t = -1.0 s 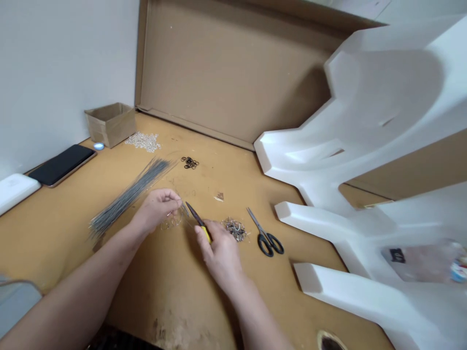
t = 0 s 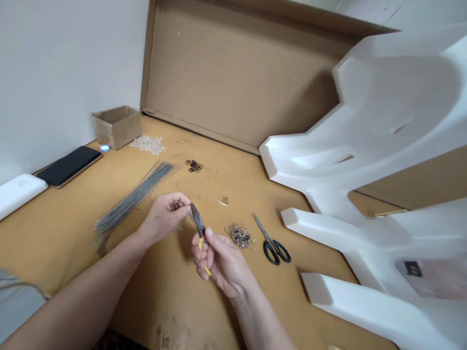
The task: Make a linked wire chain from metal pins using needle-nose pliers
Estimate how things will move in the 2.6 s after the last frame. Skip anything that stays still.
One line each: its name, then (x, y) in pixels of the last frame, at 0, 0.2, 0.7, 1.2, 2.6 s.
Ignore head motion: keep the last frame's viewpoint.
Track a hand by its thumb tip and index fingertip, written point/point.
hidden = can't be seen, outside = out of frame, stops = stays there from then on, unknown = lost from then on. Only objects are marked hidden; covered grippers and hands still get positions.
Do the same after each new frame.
linked silver wire chain: (182, 224) (180, 225) (177, 225) (173, 226) (173, 227)
left hand: (192, 208)/(189, 211) (191, 208)/(189, 212) (186, 210)/(184, 213) (182, 212)/(181, 214) (181, 212)/(179, 213)

